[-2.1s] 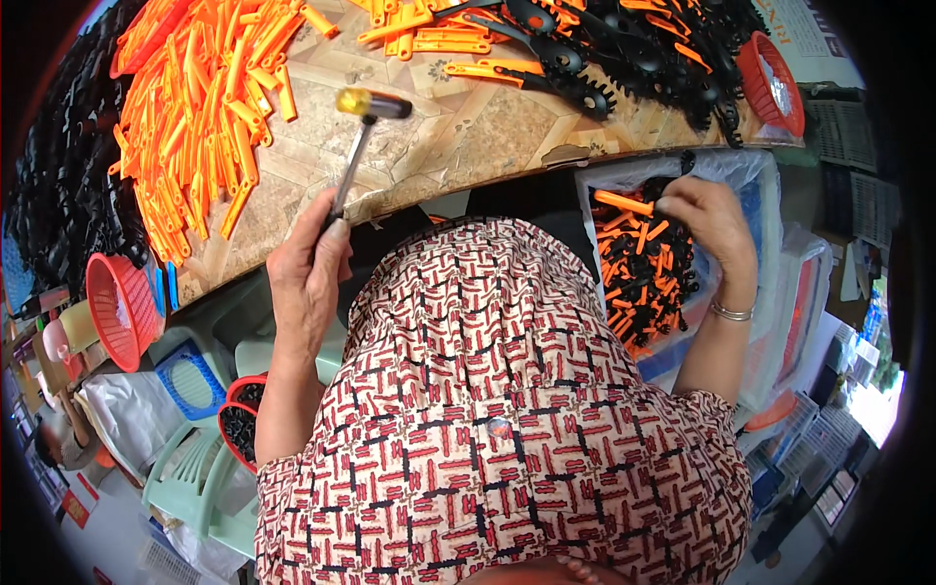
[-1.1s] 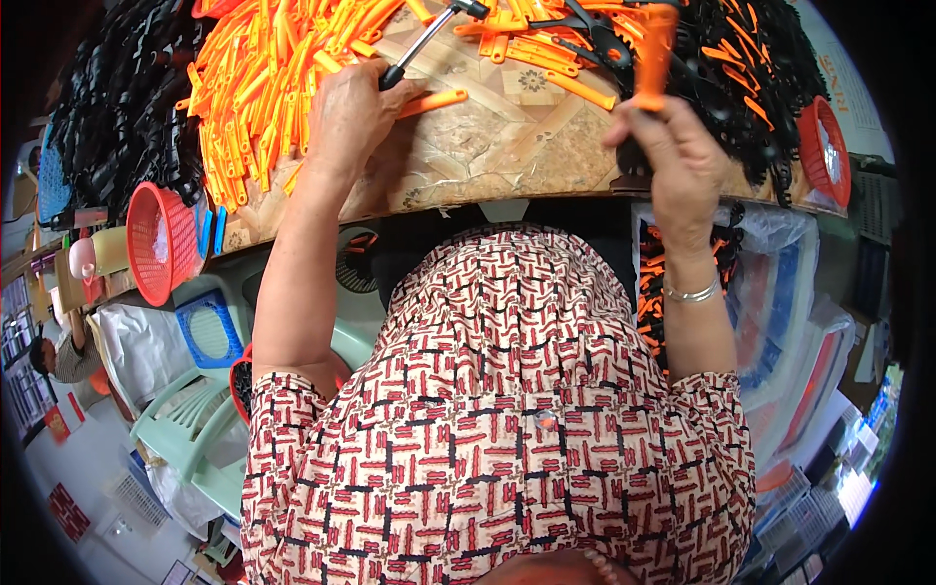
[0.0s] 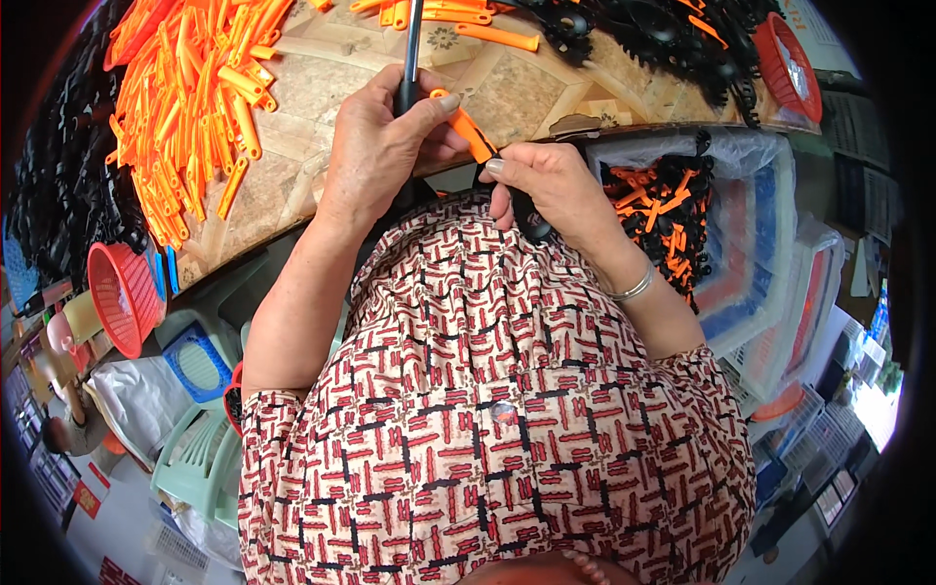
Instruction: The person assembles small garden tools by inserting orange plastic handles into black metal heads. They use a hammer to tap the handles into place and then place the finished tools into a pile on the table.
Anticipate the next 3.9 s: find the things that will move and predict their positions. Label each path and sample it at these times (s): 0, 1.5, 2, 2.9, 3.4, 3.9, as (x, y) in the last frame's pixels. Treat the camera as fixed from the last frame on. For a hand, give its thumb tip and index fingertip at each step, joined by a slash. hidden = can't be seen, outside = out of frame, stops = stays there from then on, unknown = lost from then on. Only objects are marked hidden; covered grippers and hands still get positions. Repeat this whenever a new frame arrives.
small mallet with yellow and black head: (411, 66) (328, 99) (332, 75) (488, 23) (391, 34) (257, 49)
black utensil with orange handle: (500, 165) (556, 172) hidden hidden hidden hidden
orange handle half: (461, 123) (514, 136) hidden hidden hidden hidden
black utensil with orange handle: hidden hidden hidden (561, 137) (524, 157) (511, 164)
left hand: (452, 93)/(442, 92) (320, 168)/(305, 113) (319, 125)/(315, 91) (489, 52)/(470, 38) (402, 60)/(378, 53) (299, 53)/(292, 55)
right hand: (490, 164)/(488, 191) (545, 166)/(551, 197) (564, 36)/(573, 27) (590, 189)/(601, 173) (537, 183)/(529, 179) (528, 185)/(517, 172)

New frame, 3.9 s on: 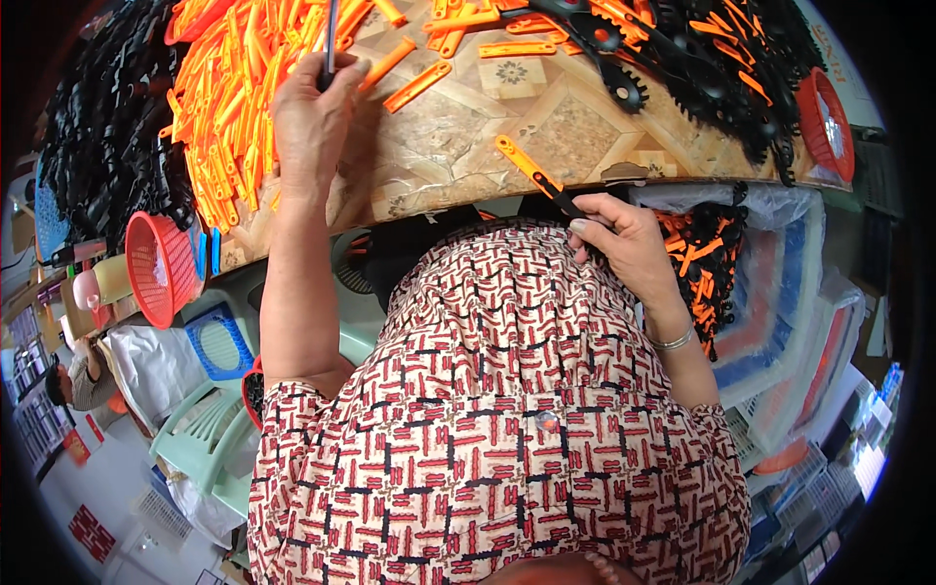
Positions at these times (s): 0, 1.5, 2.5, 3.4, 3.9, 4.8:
small mallet with yellow and black head: (329, 51) (514, 120) (507, 101) (490, 122) (525, 191) (434, 52)
black utensil with orange handle: (560, 199) (545, 197) (557, 187) (583, 194) (574, 181) hidden
orange handle half: hidden (530, 144) (539, 147) (564, 151) (555, 140) hidden
left hand: (371, 63)/(362, 63) (535, 155)/(524, 153) (543, 130)/(522, 133) (474, 168)/(475, 129) (483, 214)/(517, 171) (460, 80)/(455, 66)
right hand: (574, 221)/(565, 207) (540, 178)/(530, 212) (566, 180)/(546, 207) (584, 187)/(571, 213) (572, 185)/(564, 204) (565, 15)/(582, 9)

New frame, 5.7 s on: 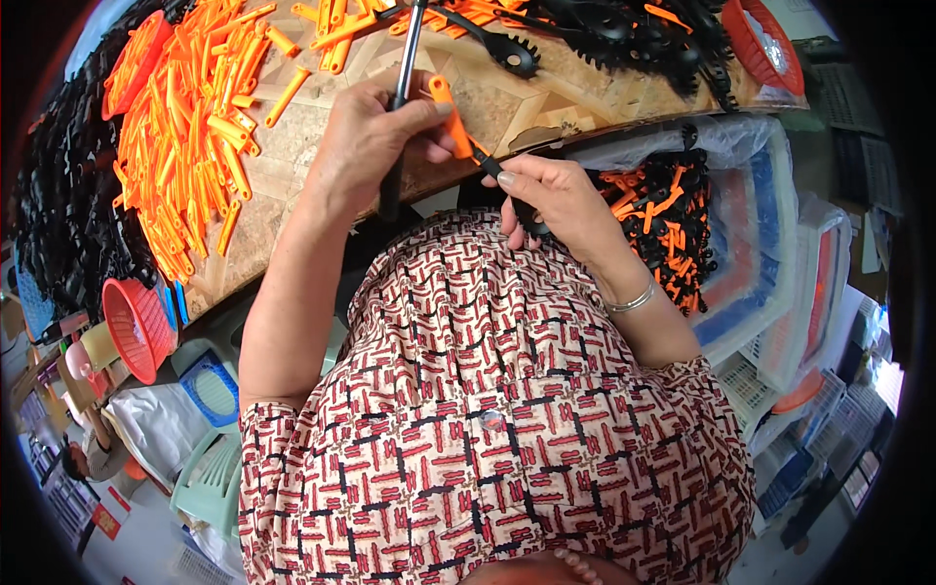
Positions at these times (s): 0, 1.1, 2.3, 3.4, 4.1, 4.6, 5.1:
small mallet with yellow and black head: (402, 85) (403, 124) (312, 103) (331, 37) (340, 59) (351, 23) (402, 40)
black toothed pasta server with orange handle: (474, 29) (474, 29) (474, 29) (507, 109) (538, 45) (494, 151) (499, 151)
left hand: (442, 100)/(448, 97) (399, 168)/(392, 112) (323, 147)/(309, 110) (349, 36)/(324, 35) (355, 68)/(351, 66) (363, 34)/(345, 28) (414, 53)/(393, 50)
right hand: (502, 177)/(486, 189) (491, 145)/(507, 188) (550, 51)/(561, 45) (525, 124)/(523, 102) (531, 62)/(538, 40) (511, 168)/(508, 140) (510, 168)/(510, 136)

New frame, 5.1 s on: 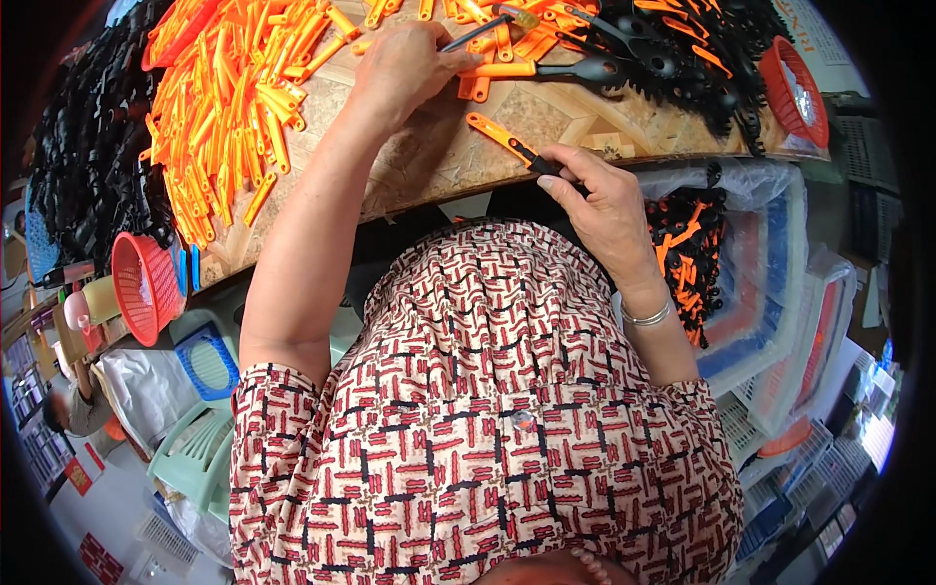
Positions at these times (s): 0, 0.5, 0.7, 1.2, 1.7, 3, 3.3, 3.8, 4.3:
small mallet with yellow and black head: (456, 42) (367, 33) (361, 61) (394, 77) (439, 107) (444, 165) (462, 196) (471, 147) (351, 91)
black toothed pasta server with orange handle: (540, 164) (573, 96) (528, 168) (504, 181) (521, 189) (526, 190) (524, 181) (564, 191) hidden
orange handle half: hidden (399, 55) (396, 84) (434, 98) (479, 153) (507, 148) (498, 137) (534, 150) hidden
left hand: (467, 57)/(445, 51) (388, 44)/(382, 58) (389, 66)/(390, 67) (414, 65)/(431, 61) (474, 136)/(468, 119) (422, 194)/(431, 163) (439, 209)/(442, 199) (455, 169)/(463, 165) (393, 98)/(384, 91)
right hand: (546, 182)/(550, 151) (579, 115)/(579, 90) (536, 186)/(536, 159) (514, 198)/(516, 176) (519, 206)/(534, 209) (518, 181)/(512, 204) (514, 181)/(511, 198) (556, 185)/(553, 208) (586, 101)/(593, 84)

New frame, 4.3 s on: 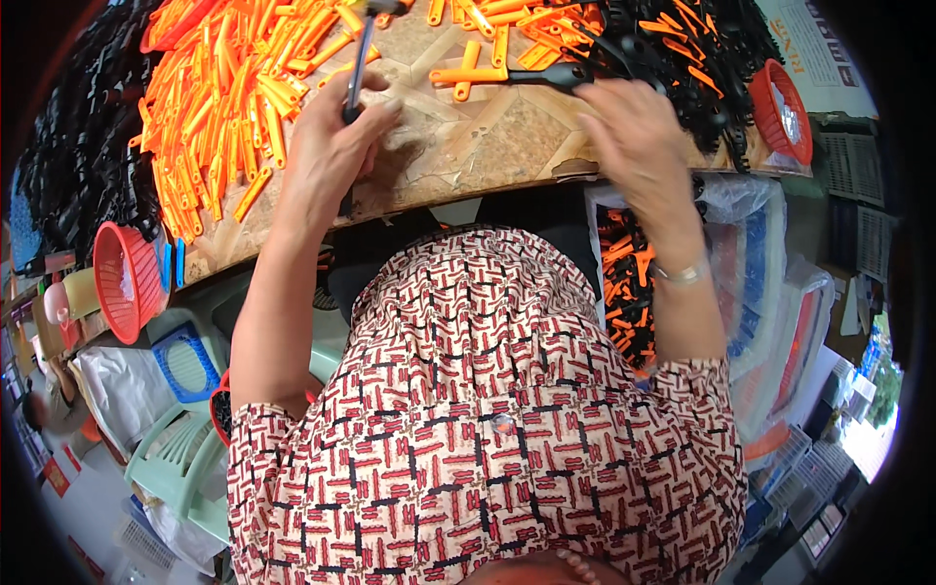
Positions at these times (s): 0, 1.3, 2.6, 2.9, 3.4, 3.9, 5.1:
small mallet with yellow and black head: (354, 91) (507, 125) (486, 96) (465, 149) (446, 158) (259, 172) (307, 119)
black spoon with orange handle: (519, 76) (557, 187) (542, 189) (541, 194) (548, 193) hidden hidden
orange handle half: hidden hidden hidden hidden hidden (277, 164) (345, 125)
left hand: (396, 101)/(386, 93) (500, 151)/(491, 139) (461, 129)/(469, 111) (428, 190)/(454, 142) (408, 194)/(426, 154) (258, 198)/(248, 185) (353, 125)/(346, 117)
right hand: (582, 115)/(590, 99) (553, 192)/(546, 208) (536, 181)/(529, 214) (533, 187)/(520, 204) (547, 190)/(532, 203) (680, 202)/(675, 195) outside

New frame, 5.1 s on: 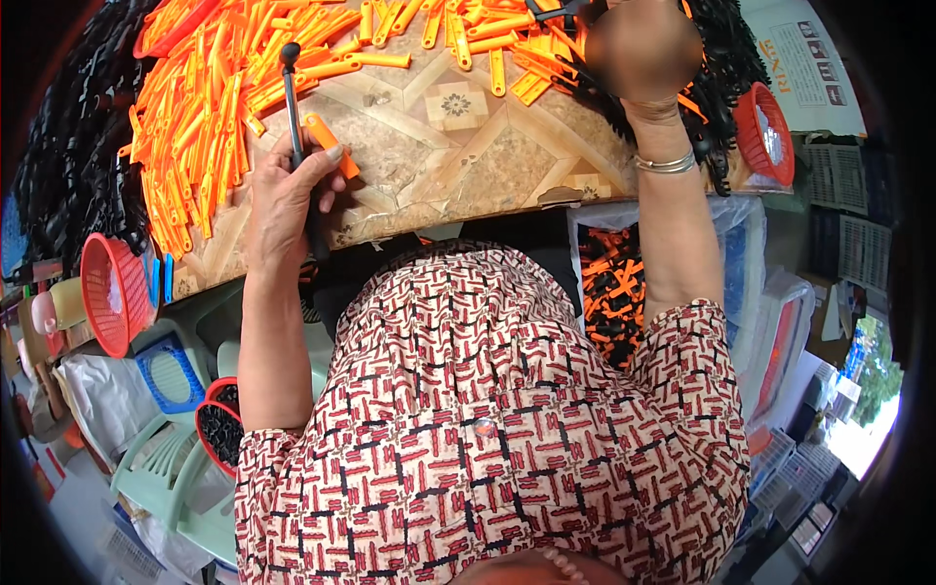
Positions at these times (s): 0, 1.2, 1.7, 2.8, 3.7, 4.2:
small mallet with yellow and black head: (295, 139) (482, 139) (429, 153) (360, 133) (342, 77) (374, 87)
black utensil with orange handle: hidden (519, 226) (517, 220) (659, 244) hidden hidden
orange handle half: (332, 146) (499, 184) (493, 179) (636, 229) hidden hidden
black toothed pasta server with orange handle: hidden (562, 106) (562, 106) (562, 106) (569, 150) (544, 204)
left hand: (339, 147)/(333, 138) (497, 177)/(483, 155) (427, 200)/(435, 150) (346, 173)/(342, 137) (348, 90)/(343, 71) (370, 101)/(376, 78)
right hand: outside (517, 216)/(510, 194) (515, 203)/(520, 203) (683, 223)/(685, 218) (576, 163)/(587, 162) (548, 221)/(550, 211)

